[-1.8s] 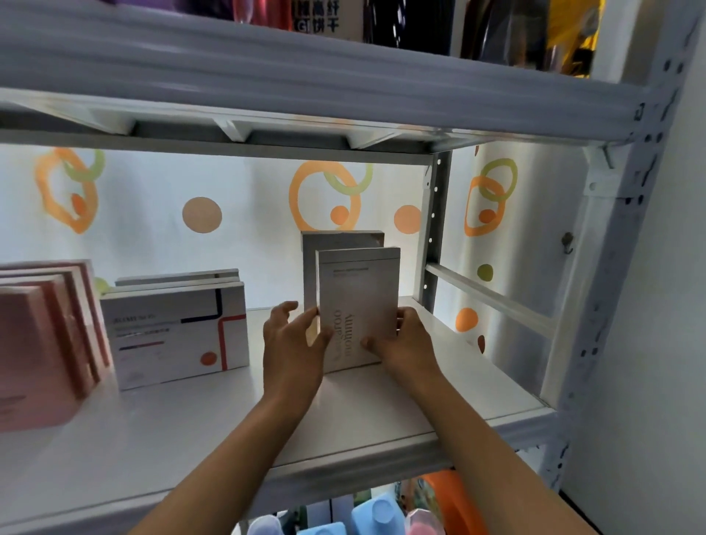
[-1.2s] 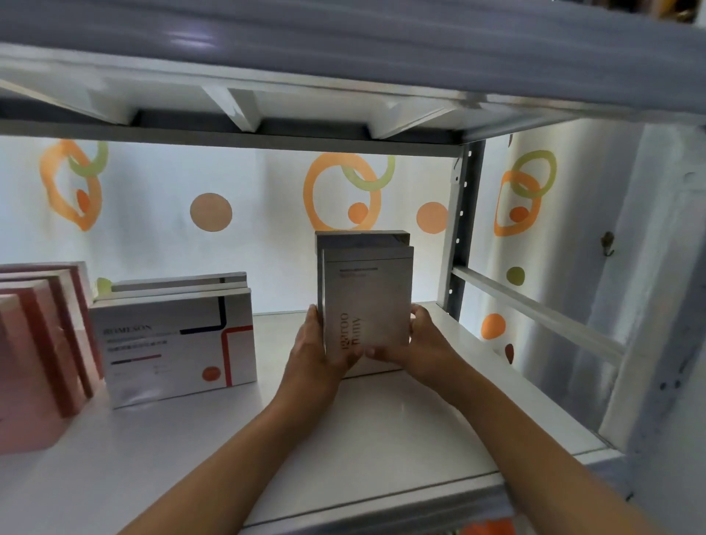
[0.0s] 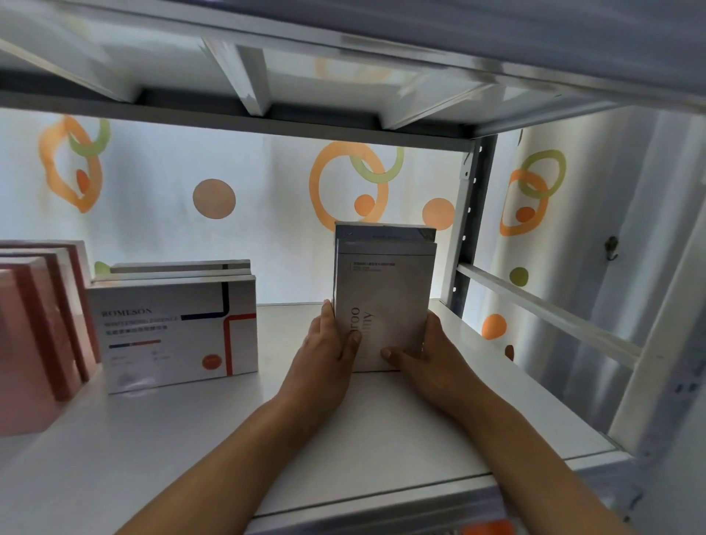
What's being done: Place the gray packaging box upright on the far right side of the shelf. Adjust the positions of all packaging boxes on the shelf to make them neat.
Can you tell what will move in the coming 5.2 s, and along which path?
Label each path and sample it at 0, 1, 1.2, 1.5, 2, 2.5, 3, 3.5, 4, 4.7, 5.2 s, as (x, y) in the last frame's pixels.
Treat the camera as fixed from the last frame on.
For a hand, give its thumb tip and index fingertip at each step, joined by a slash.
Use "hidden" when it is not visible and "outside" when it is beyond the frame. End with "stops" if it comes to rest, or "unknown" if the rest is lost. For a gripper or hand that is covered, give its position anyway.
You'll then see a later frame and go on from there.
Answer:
bunch of white boxes with red and navy lines: (176, 330) (176, 330) (176, 330) (176, 330) (176, 330) (190, 323) (198, 320) (228, 339) (234, 342) (236, 341) (245, 346)
left hand: (358, 330)/(337, 296) (360, 330)/(327, 296) (363, 344)/(323, 303) (320, 366)/(283, 308) (174, 370)/(107, 305) (195, 348)/(120, 313) (177, 333)/(141, 316) (204, 355)/(162, 315) (202, 355)/(175, 316) (194, 346)/(158, 310) (130, 357)/(71, 302)
right hand: (383, 349)/(402, 309) (383, 343)/(410, 308) (387, 342)/(424, 301) (412, 342)/(447, 299) (208, 336)/(244, 292) (205, 246)/(240, 276) (204, 264)/(219, 281) (232, 271)/(258, 288) (252, 276)/(261, 286) (229, 284)/(284, 249) (118, 288)/(180, 250)

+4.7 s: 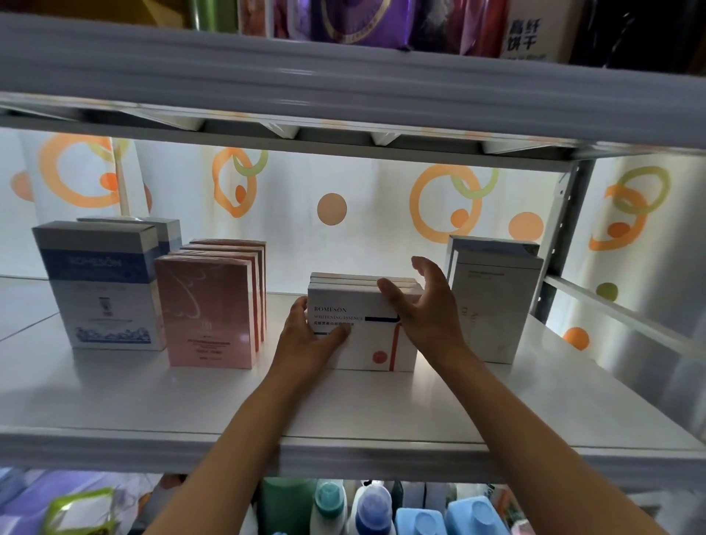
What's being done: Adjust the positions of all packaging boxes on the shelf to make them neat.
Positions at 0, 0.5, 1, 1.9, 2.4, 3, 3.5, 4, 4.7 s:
bunch of pink boxes: (211, 308) (211, 308) (211, 308) (226, 312) (225, 310) (229, 309) (226, 311) stops
left hand: (350, 323)/(319, 295) (326, 324)/(284, 285) (206, 295)/(161, 278) (222, 310)/(181, 287) (218, 307)/(181, 284) (223, 310)/(202, 289) (207, 300)/(198, 290) (196, 298)/(180, 288) (106, 270)/(39, 252)
right hand: (381, 280)/(412, 256) (322, 278)/(348, 254) (240, 229)/(255, 224) (207, 238)/(235, 260) (212, 242)/(233, 262) (221, 239)/(244, 262) (215, 242)/(242, 259) (211, 234)/(239, 252) (141, 197)/(162, 216)

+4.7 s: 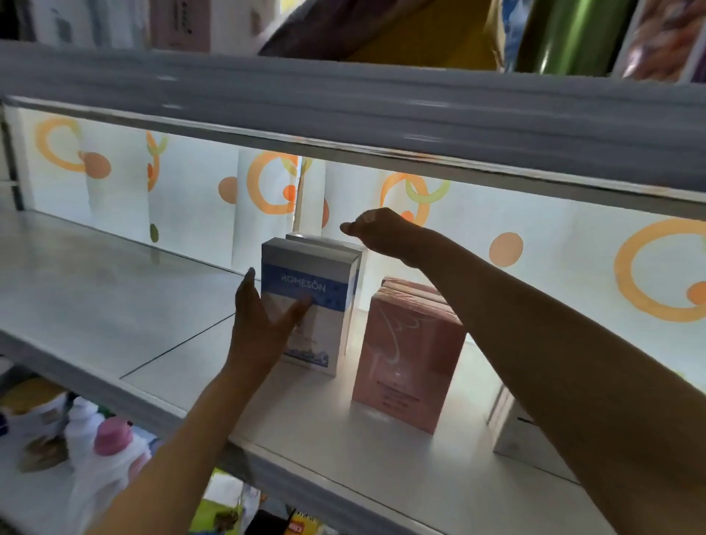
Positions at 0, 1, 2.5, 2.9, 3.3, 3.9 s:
pair of blue and white Romeson boxes: (309, 304) (300, 308) (286, 337) (288, 352) (289, 355) (289, 362)
left hand: (310, 294)/(258, 265) (338, 330)/(272, 266) (282, 327)/(283, 310) (286, 341)/(283, 324) (277, 338)/(273, 314) (254, 311)/(219, 280)
right hand: (346, 225)/(356, 244) (306, 240)/(313, 259) (294, 301)/(308, 280) (294, 311)/(309, 282) (287, 311)/(311, 288) (277, 311)/(311, 295)

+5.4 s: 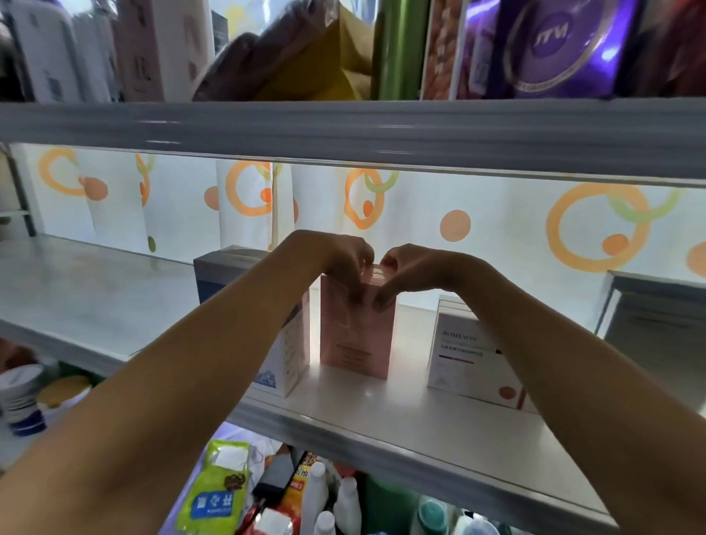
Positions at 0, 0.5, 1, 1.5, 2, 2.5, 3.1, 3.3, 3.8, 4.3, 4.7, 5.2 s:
bunch of white boxes with red and navy lines: (485, 356) (485, 356) (485, 356) (485, 356) (485, 356) (485, 356) (485, 356) (485, 356) (485, 356) (484, 362) (478, 389) (462, 395)
bunch of pink boxes: (357, 323) (367, 343) (346, 350) (339, 352) (346, 357) (346, 356) (346, 349) stops
left hand: (364, 303)/(372, 275) (373, 320)/(374, 290) (326, 400)/(342, 384) (320, 399)/(335, 377) (320, 384)/(326, 348) (330, 377)/(336, 350) (393, 390)/(406, 371) (472, 377)/(484, 359) (520, 364)/(512, 286) (526, 343)/(510, 311) (523, 370)/(505, 335) (509, 381)/(492, 334)
right hand: (372, 306)/(378, 286) (384, 324)/(384, 299) (361, 329)/(369, 309) (350, 335)/(360, 306) (358, 338)/(365, 308) (347, 324)/(369, 298) (421, 296)/(431, 274) (487, 305)/(489, 283) (529, 365)/(550, 316) (539, 376)/(531, 334) (534, 400)/(531, 357) (520, 411)/(519, 359)

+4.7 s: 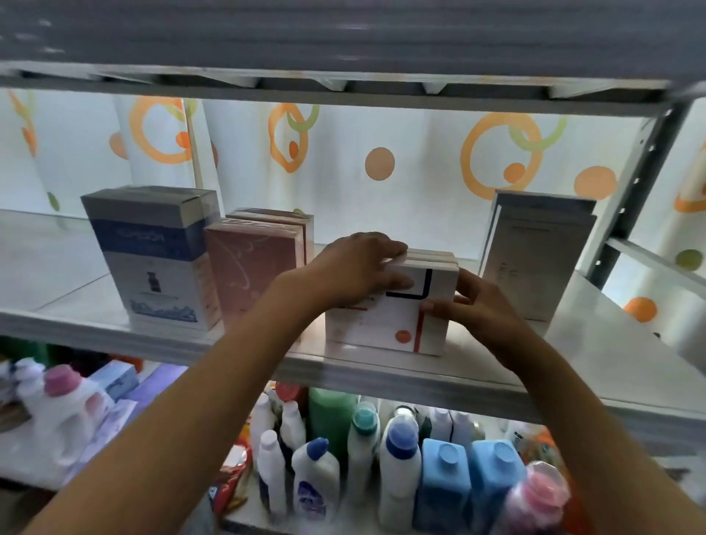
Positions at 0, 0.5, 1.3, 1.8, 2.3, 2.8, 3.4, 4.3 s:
bunch of white boxes with red and navy lines: (390, 306) (375, 313) (368, 311) (371, 310) (369, 310) (371, 313) (366, 310) (365, 310)
left hand: (413, 277)/(404, 251) (399, 286)/(391, 250) (448, 308)/(445, 240) (453, 295)/(442, 252) (446, 290)/(421, 260) (451, 291)/(442, 242) (445, 284)/(431, 252) (454, 285)/(439, 243)
right hand: (422, 300)/(425, 268) (407, 308)/(417, 271) (424, 313)/(443, 274) (415, 314)/(422, 284) (413, 317)/(415, 288) (406, 325)/(412, 295) (409, 318)/(414, 296) (406, 320)/(416, 300)

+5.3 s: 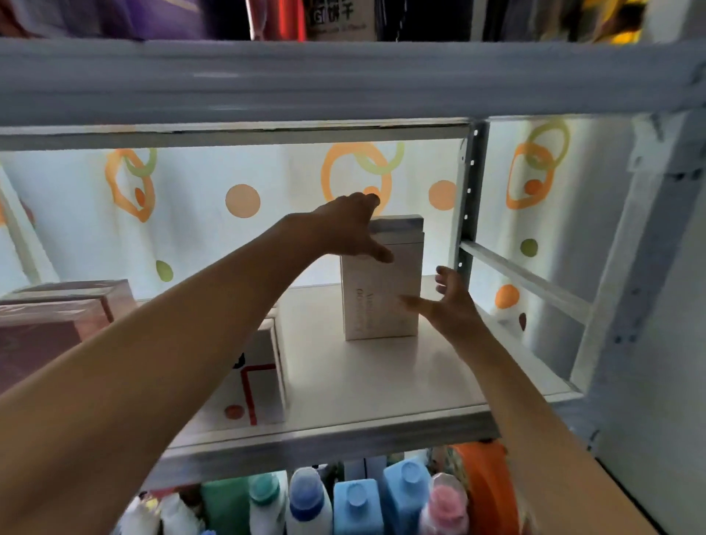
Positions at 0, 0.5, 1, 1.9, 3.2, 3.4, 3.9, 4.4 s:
light gray Kangaroo Mommy box: (382, 285) (383, 289) (377, 323) (346, 341) (354, 342) stops
dark gray box: (382, 270) (383, 276) (377, 304) (347, 320) (357, 320) stops
left hand: (392, 259)/(373, 207) (390, 257)/(371, 242) (387, 284)/(362, 250) (355, 298)/(333, 254) (366, 291)/(361, 232) (365, 291)/(362, 234) stops
right hand: (396, 295)/(434, 265) (385, 313)/(387, 290) (382, 352)/(385, 323) (352, 372)/(357, 343) (364, 374)/(370, 338) (363, 374)/(371, 337) (360, 378)/(374, 333) (364, 376)/(371, 338)

